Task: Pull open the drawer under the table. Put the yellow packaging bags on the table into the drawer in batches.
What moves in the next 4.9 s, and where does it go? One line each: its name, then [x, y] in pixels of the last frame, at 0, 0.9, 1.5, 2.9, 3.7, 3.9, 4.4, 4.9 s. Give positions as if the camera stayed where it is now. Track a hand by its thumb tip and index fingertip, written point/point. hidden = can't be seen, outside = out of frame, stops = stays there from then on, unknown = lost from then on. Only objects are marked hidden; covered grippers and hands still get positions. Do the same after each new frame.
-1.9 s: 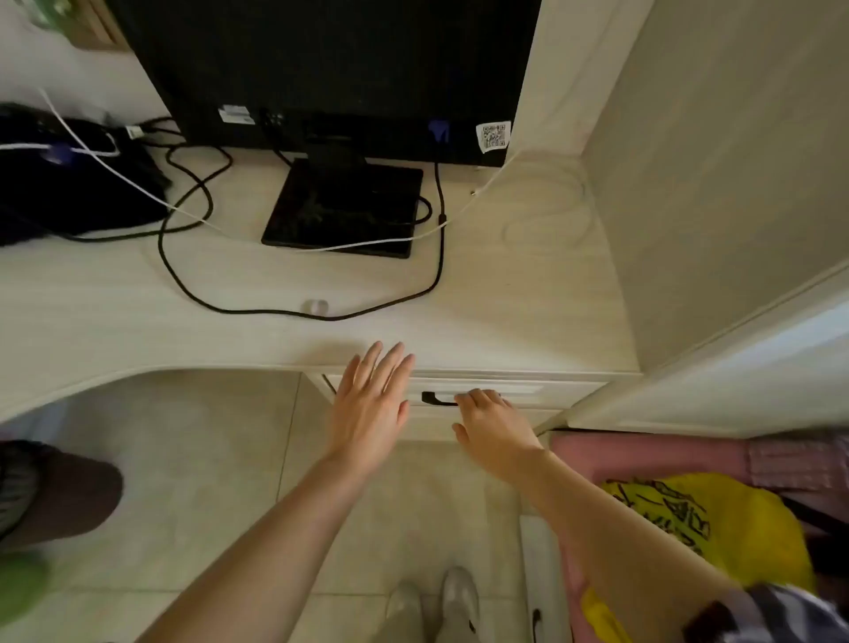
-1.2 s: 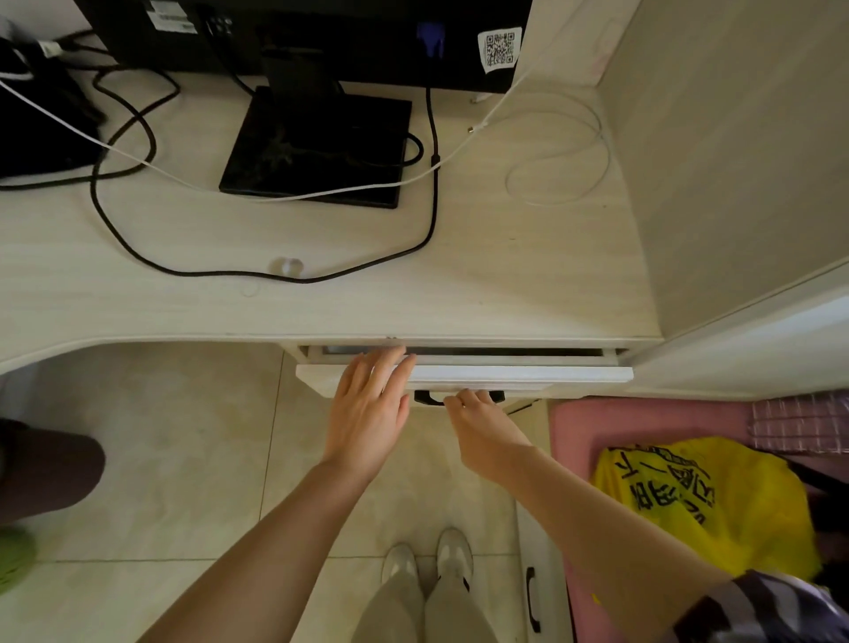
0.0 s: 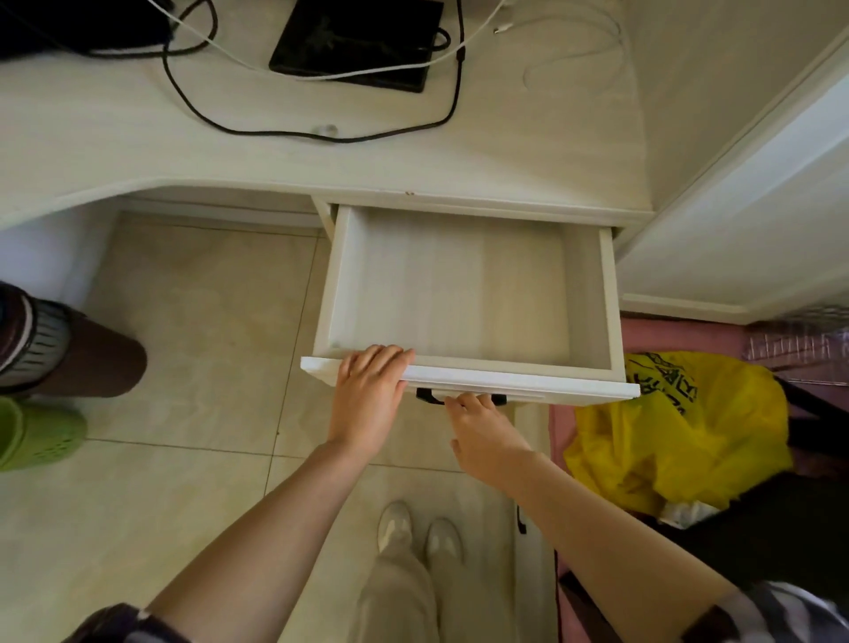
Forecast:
light wooden drawer with black handle: [471, 298] [468, 338] [420, 359] hidden hidden hidden hidden hidden
left hand: [400, 385]/[408, 354] [391, 440]/[401, 392] [83, 520]/[90, 487] outside outside outside outside outside
right hand: [461, 436]/[452, 397] [453, 473]/[449, 437] [230, 427]/[239, 396] outside outside outside outside outside

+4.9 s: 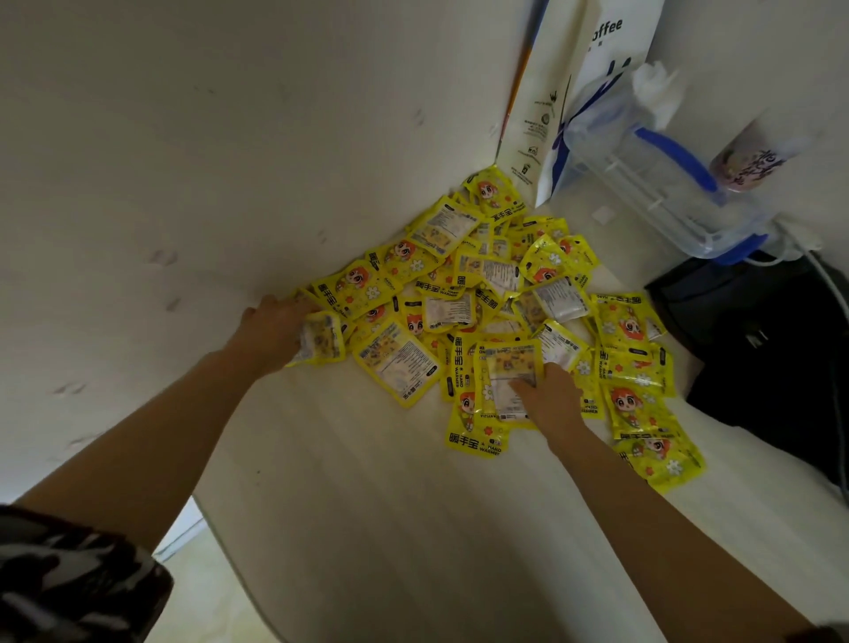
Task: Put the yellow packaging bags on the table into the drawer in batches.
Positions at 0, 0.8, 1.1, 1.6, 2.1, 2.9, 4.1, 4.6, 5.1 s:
bunch of yellow packets: [313, 339] [322, 358] [336, 379] [379, 382] [390, 353] [376, 389] outside outside outside
bunch of yellow packets: [511, 382] [511, 388] [521, 394] [511, 387] [486, 357] [528, 402] outside outside outside
left hand: [297, 338]/[314, 303] [312, 363]/[327, 320] [325, 391]/[316, 365] [396, 384]/[383, 378] [404, 348]/[383, 357] [390, 383]/[373, 382] outside outside outside
right hand: [514, 380]/[528, 381] [505, 394]/[539, 376] [511, 400]/[520, 393] [501, 396]/[516, 393] [490, 359]/[507, 333] [531, 403]/[539, 389] outside outside outside

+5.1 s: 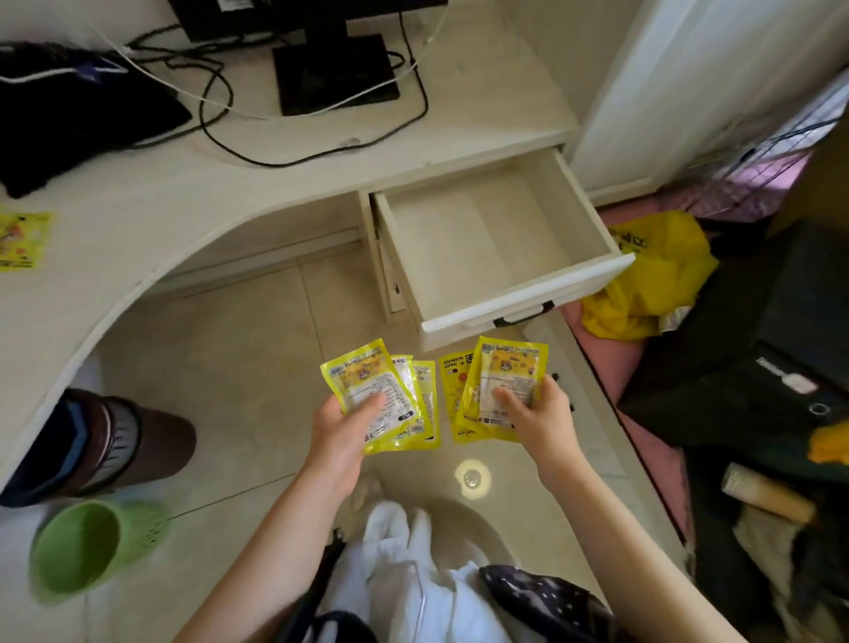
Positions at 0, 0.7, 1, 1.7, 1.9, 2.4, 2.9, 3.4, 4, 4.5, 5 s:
bunch of yellow packets: [381, 396] [435, 260] [448, 256] [452, 288] [453, 287] [446, 282] [446, 282] [446, 282] hidden hidden hidden
bunch of yellow packets: [496, 388] [524, 250] [510, 247] [502, 281] [505, 279] [510, 256] [510, 256] hidden hidden hidden hidden
left hand: [385, 399]/[381, 387] [439, 259]/[434, 254] [454, 249]/[443, 253] [445, 293]/[444, 288] [447, 296]/[444, 295] [449, 268]/[436, 267] [386, 316]/[378, 309] [209, 427]/[201, 422] [19, 390]/[22, 390] outside outside
right hand: [498, 390]/[505, 381] [529, 243]/[529, 236] [515, 238]/[519, 237] [516, 269]/[513, 272] [527, 269]/[523, 272] [532, 231]/[522, 232] [439, 269]/[427, 268] [271, 329]/[265, 328] [78, 283]/[82, 285] [32, 239]/[52, 243] outside/[47, 215]

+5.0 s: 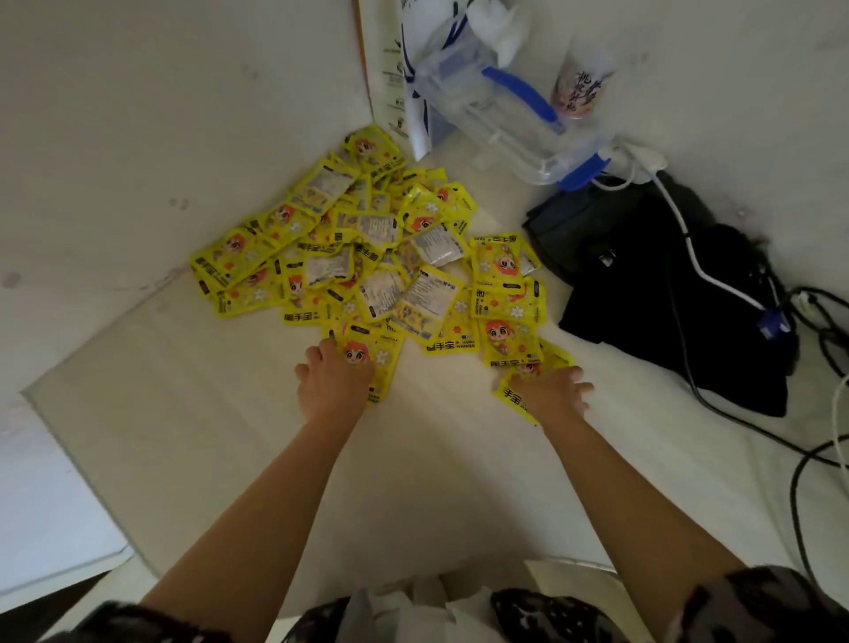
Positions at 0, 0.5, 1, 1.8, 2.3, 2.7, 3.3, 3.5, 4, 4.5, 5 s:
bunch of yellow packets: [367, 359] [360, 380] [381, 355] [430, 303] [432, 312] [388, 317] [441, 319] [443, 321] [434, 326] [412, 370] [408, 438]
bunch of yellow packets: [533, 381] [536, 375] [578, 368] [498, 259] [492, 267] [503, 253] [520, 292] [509, 297] [513, 310] [548, 339] [542, 427]
left hand: [367, 361]/[331, 351] [369, 379]/[341, 369] [391, 355]/[362, 325] [428, 306]/[411, 293] [432, 317]/[417, 306] [407, 317]/[382, 289] [456, 322]/[450, 313] [459, 317]/[449, 316] [456, 317]/[435, 315] [423, 362]/[413, 354] [418, 435]/[417, 419]
right hand: [511, 373]/[568, 379] [521, 373]/[565, 378] [562, 377]/[579, 369] [494, 254]/[511, 256] [491, 265]/[506, 250] [503, 248]/[515, 240] [517, 288]/[522, 282] [509, 289]/[520, 287] [517, 305]/[529, 299] [552, 331]/[558, 327] [557, 425]/[561, 419]

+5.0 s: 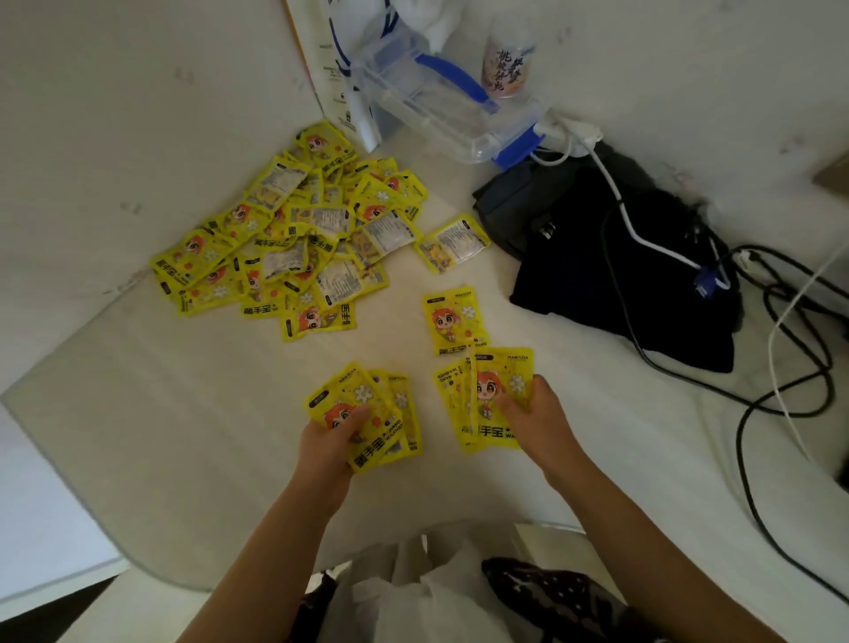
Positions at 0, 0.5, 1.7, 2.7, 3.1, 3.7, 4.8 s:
bunch of yellow packets: [362, 416] [351, 516] outside outside outside outside outside
bunch of yellow packets: [488, 396] [479, 563] outside outside outside outside outside
left hand: [368, 411]/[368, 397] [357, 514]/[363, 494] outside outside outside outside outside
right hand: [499, 392]/[505, 387] [487, 564]/[494, 548] outside outside outside outside outside

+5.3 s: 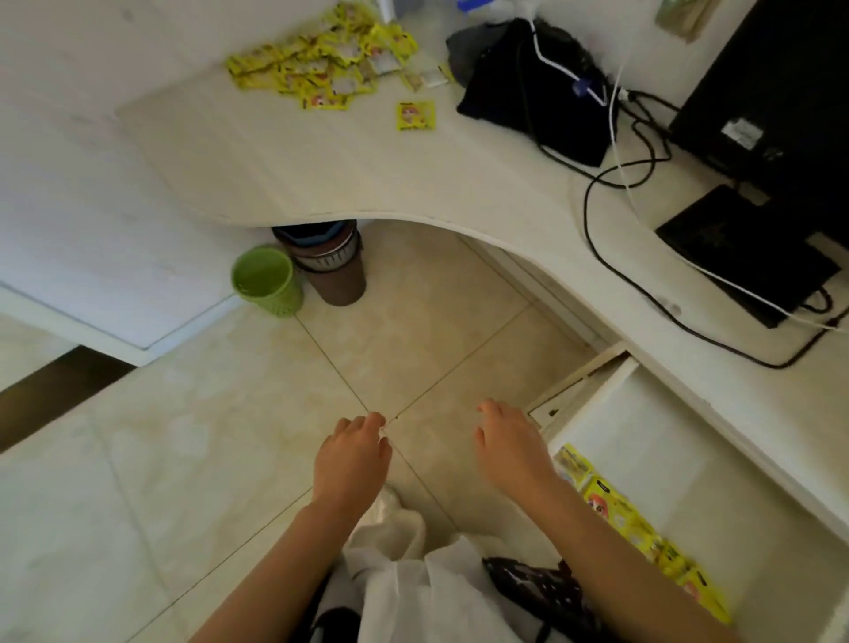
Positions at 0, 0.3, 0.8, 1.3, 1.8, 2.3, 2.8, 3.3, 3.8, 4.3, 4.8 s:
bunch of yellow packets: [324, 99] [324, 99] [324, 99] [324, 99] [326, 97] [333, 126] [330, 141] [307, 77] [308, 75] [311, 80] [308, 84]
yellow cartoon packet: [415, 115] [415, 115] [415, 115] [415, 115] [413, 113] [417, 126] [408, 141] [392, 80] [381, 83] [375, 89] [395, 93]
left hand: [384, 429]/[386, 411] [317, 355]/[321, 342] [323, 231]/[324, 225] [328, 146]/[328, 146] [314, 91]/[316, 91] [327, 106]/[324, 98] [326, 122]/[318, 115] [312, 53]/[303, 56] [314, 36]/[301, 59] [316, 56]/[307, 65] [314, 58]/[299, 55]
right hand: [479, 422]/[480, 406] [417, 339]/[419, 331] [408, 215]/[412, 213] [407, 123]/[411, 121] [410, 95]/[423, 99] [406, 110]/[432, 104] [396, 124]/[417, 116] [387, 62]/[394, 54] [387, 61]/[378, 51] [380, 67]/[378, 57] [388, 68]/[395, 62]

